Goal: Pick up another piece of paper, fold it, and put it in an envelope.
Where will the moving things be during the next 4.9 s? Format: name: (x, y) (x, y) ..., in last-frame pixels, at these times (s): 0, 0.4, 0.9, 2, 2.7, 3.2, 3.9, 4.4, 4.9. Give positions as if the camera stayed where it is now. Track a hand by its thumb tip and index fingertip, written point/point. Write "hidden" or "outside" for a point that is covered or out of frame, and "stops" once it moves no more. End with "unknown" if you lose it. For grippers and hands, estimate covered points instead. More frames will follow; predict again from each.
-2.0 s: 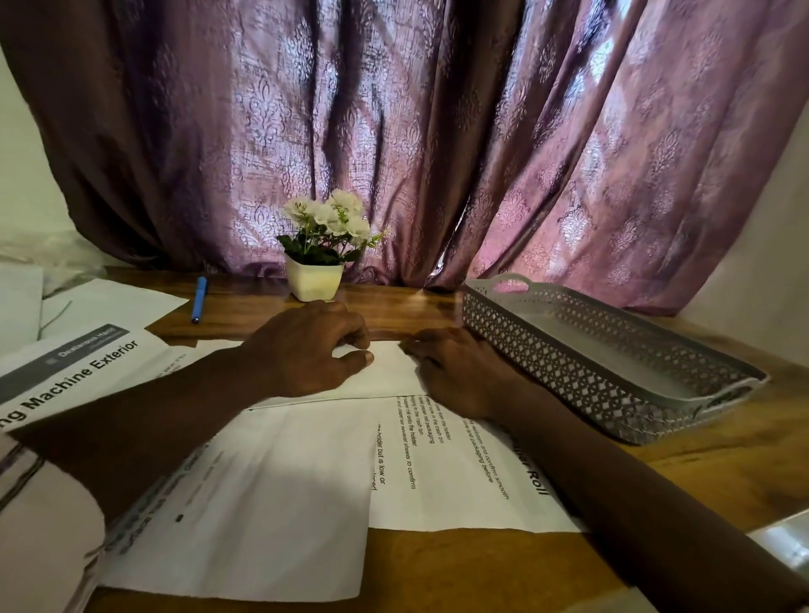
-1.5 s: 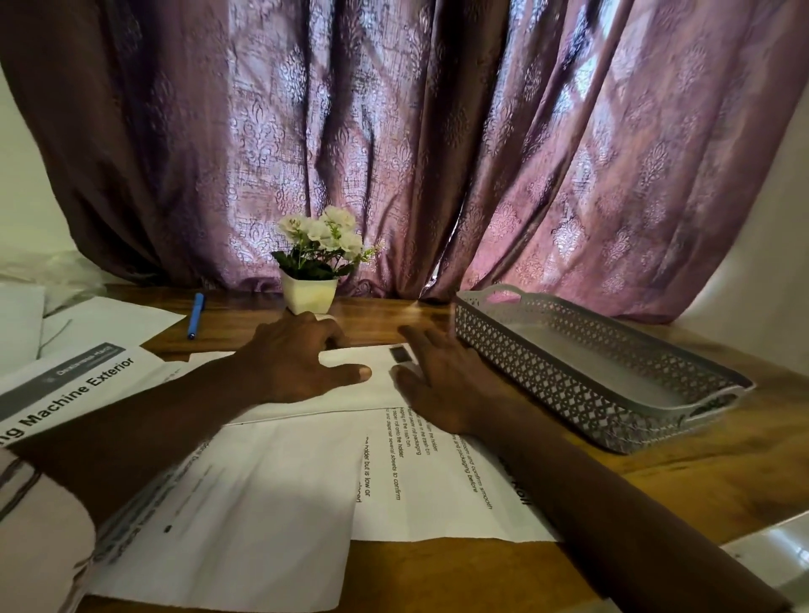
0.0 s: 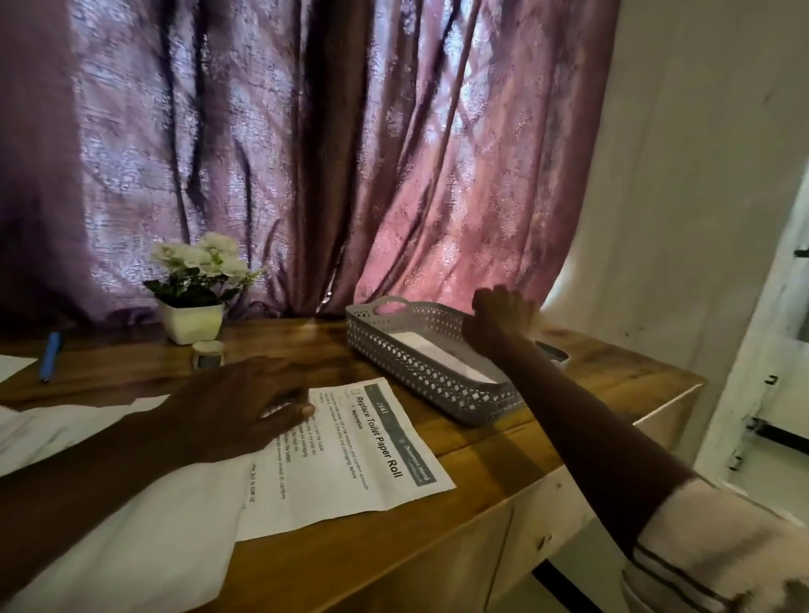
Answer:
printed sheet titled Replace Toilet Paper Roll: (331, 455) (320, 463) (290, 415) (290, 344) (256, 366) (238, 376) (241, 363) (253, 373) (241, 346)
left hand: (312, 408)/(310, 405) (308, 405)/(298, 385) (260, 360)/(237, 367) (237, 313)/(236, 299) (204, 324)/(189, 313) (224, 333)/(213, 323) (175, 304)/(165, 293) (175, 327)/(171, 321) (158, 293)/(147, 291)
right hand: (470, 322)/(478, 310) (273, 353)/(274, 354) (330, 294)/(331, 301) (343, 279)/(340, 266) (297, 310)/(296, 302) (236, 355)/(243, 303) (286, 337)/(297, 303) (314, 288)/(314, 317) (295, 318)/(300, 298)

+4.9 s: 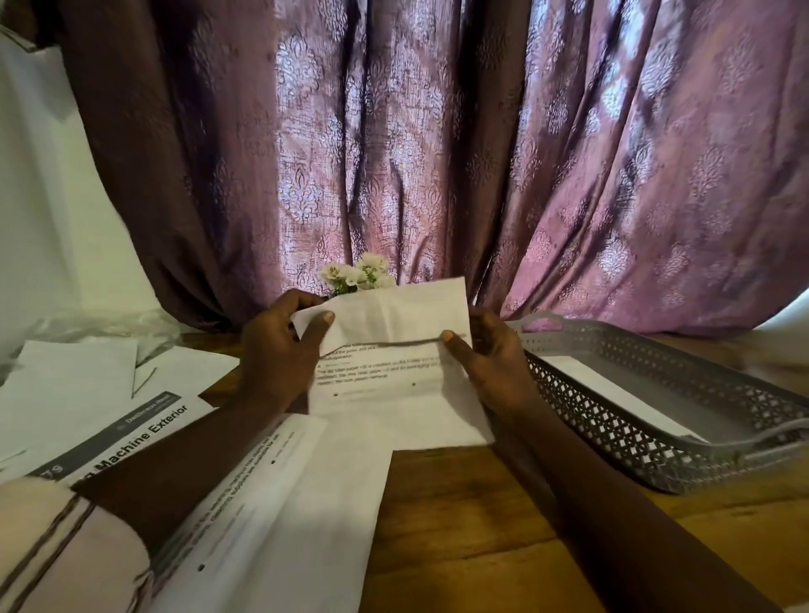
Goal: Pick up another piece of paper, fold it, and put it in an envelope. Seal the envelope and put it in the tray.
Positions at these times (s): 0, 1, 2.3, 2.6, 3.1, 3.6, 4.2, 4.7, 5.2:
printed sheet titled Replace Toilet Paper Roll: (394, 364) (404, 392) (390, 369) (380, 407) (368, 410) (357, 408) (329, 409) (378, 410) (381, 412)
white envelope with yellow flap strip: hidden hidden hidden hidden hidden hidden hidden (99, 370) (163, 277)
left hand: (329, 310)/(321, 307) (384, 385)/(375, 326) (350, 321)/(335, 338) (346, 368)/(328, 370) (346, 384)/(325, 383) (317, 380)/(303, 372) (296, 356)/(274, 344) (150, 391)/(113, 366) (135, 269)/(108, 261)
right hand: (443, 336)/(448, 316) (432, 357)/(430, 351) (462, 338)/(454, 351) (441, 364)/(452, 335) (375, 407)/(403, 379) (384, 404)/(400, 368) (333, 387)/(333, 386) (329, 389)/(330, 391) (329, 394)/(327, 393)

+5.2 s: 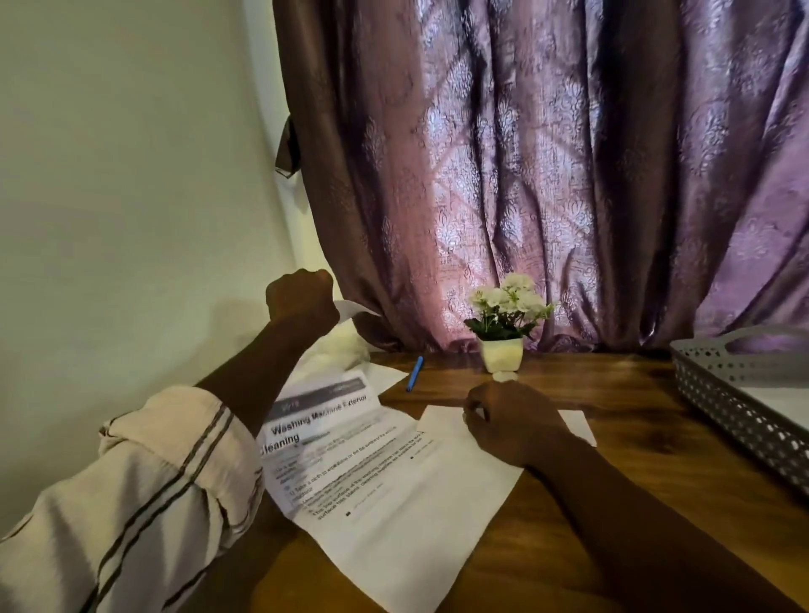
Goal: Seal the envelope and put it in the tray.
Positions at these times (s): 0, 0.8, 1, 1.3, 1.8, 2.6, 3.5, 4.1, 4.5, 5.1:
printed sheet titled Replace Toilet Paper Roll: (503, 426) (493, 416) (493, 416) (493, 416) (493, 416) (493, 416) (493, 416) (490, 406) (489, 405) (482, 400)
white envelope with yellow flap strip: (344, 310) (586, 293) (572, 340) (578, 360) (587, 356) (570, 349) (594, 356) (607, 357) (606, 354) (604, 349)
left hand: (328, 305)/(314, 301) (519, 334)/(522, 328) (554, 423)/(542, 351) (522, 392)/(528, 381) (535, 407)/(539, 371) (571, 469)/(564, 396) (528, 382)/(529, 368) (496, 410)/(492, 386) (483, 385)/(482, 396) (499, 368)/(509, 381)
right hand: (465, 406)/(466, 406) (510, 320)/(552, 305) (563, 312)/(525, 337) (622, 308)/(567, 317) (610, 324)/(560, 332) (567, 346)/(538, 348) (607, 323)/(591, 329) (611, 317)/(590, 330) unknown

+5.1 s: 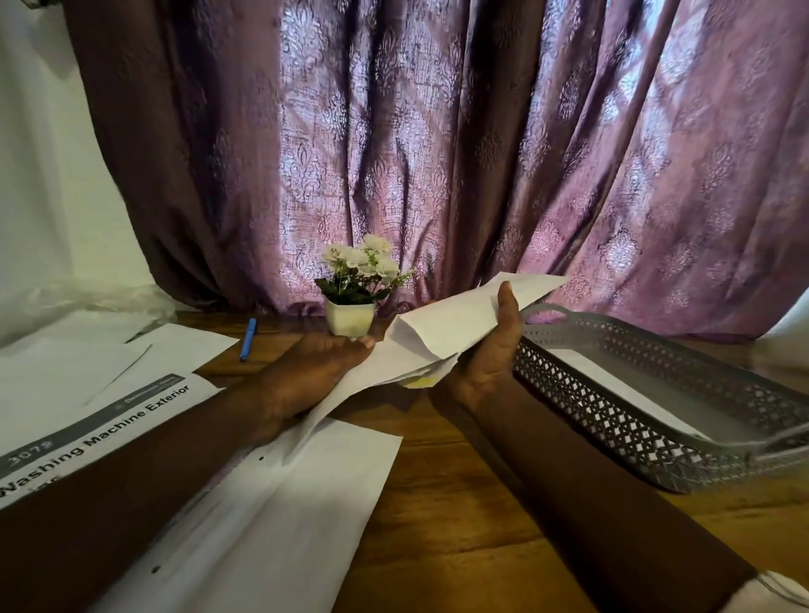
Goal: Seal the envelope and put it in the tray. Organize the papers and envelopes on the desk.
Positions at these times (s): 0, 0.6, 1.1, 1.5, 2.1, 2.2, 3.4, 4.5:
printed sheet titled Replace Toilet Paper Roll: (369, 373) (415, 370) (407, 357) hidden hidden hidden hidden hidden
white envelope with yellow flap strip: (465, 319) (496, 315) (471, 323) (404, 331) (415, 328) (429, 332) (418, 329) (392, 320)
left hand: (375, 336)/(383, 350) (397, 440)/(413, 333) (381, 365)/(382, 352) (367, 371)/(357, 353) (399, 390)/(394, 351) (415, 408)/(410, 357) (395, 377)/(407, 366) (336, 280)/(342, 276)
right hand: (489, 280)/(453, 296) (524, 286)/(482, 295) (489, 288)/(446, 307) (405, 312)/(363, 320) (408, 320)/(373, 334) (426, 317)/(391, 328) (423, 328)/(400, 332) (463, 289)/(461, 302)

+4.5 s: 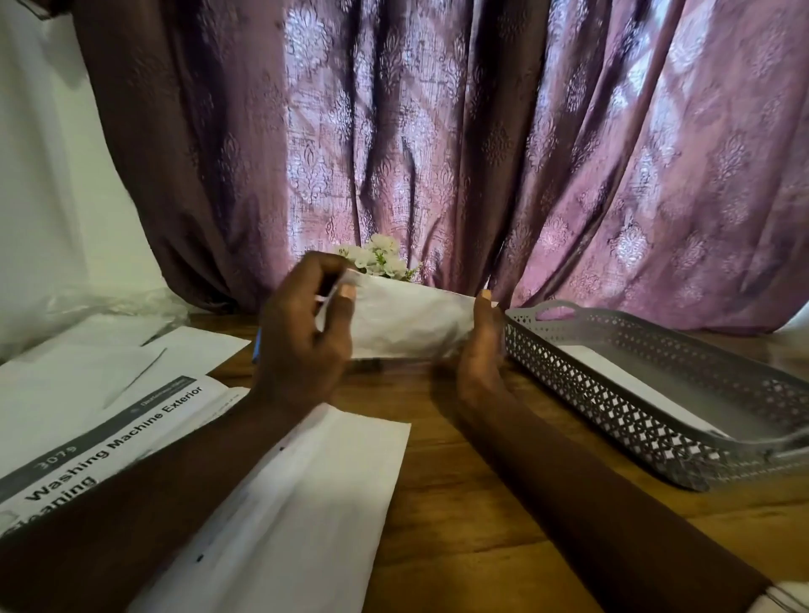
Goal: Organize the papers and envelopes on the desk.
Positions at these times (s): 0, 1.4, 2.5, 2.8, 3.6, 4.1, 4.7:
white envelope with yellow flap strip: (402, 320) (356, 398) (391, 405) stops
small roll of stamps: hidden (371, 353) (394, 330) stops
left hand: (346, 281)/(352, 277) (361, 392)/(307, 359) (396, 346)/(390, 344) (398, 343)/(392, 338) (393, 345)/(392, 340) (397, 341)/(389, 349) (394, 356)/(391, 350)
right hand: (472, 287)/(470, 300) (380, 381)/(390, 360) (404, 338)/(402, 315) (407, 335)/(408, 324) (414, 328)/(407, 332) (424, 331)/(417, 322) (408, 340)/(413, 330)

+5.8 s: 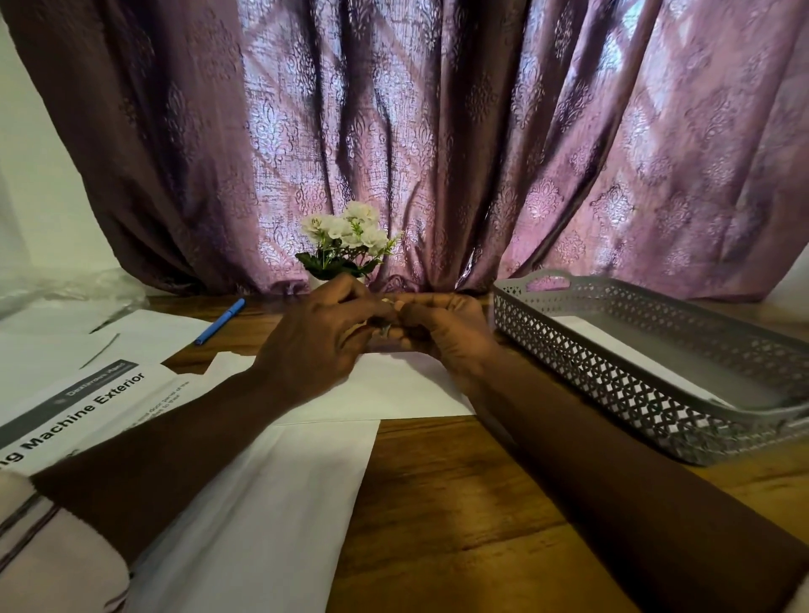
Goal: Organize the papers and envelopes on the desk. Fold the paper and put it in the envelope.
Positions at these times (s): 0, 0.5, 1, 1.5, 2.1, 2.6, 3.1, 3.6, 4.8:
small roll of stamps: (387, 312) (389, 321) (385, 306) (380, 308) (407, 304) (396, 319) (391, 340) stops
single postage stamp: hidden hidden hidden hidden (360, 304) (356, 304) (391, 310) (397, 317) (425, 356)
left hand: (372, 328)/(388, 308) (381, 341)/(377, 326) (373, 318)/(375, 311) (364, 314)/(367, 314) (358, 302)/(358, 310) (348, 304)/(353, 308) (390, 326)/(391, 311) (386, 326)/(385, 315) (382, 347)/(373, 350)
right hand: (397, 315)/(391, 310) (398, 322)/(393, 319) (387, 312)/(396, 305) (386, 313)/(391, 304) (420, 307)/(415, 298) (401, 333)/(398, 297) (399, 308)/(395, 312) (400, 311)/(400, 302) (422, 346)/(438, 357)

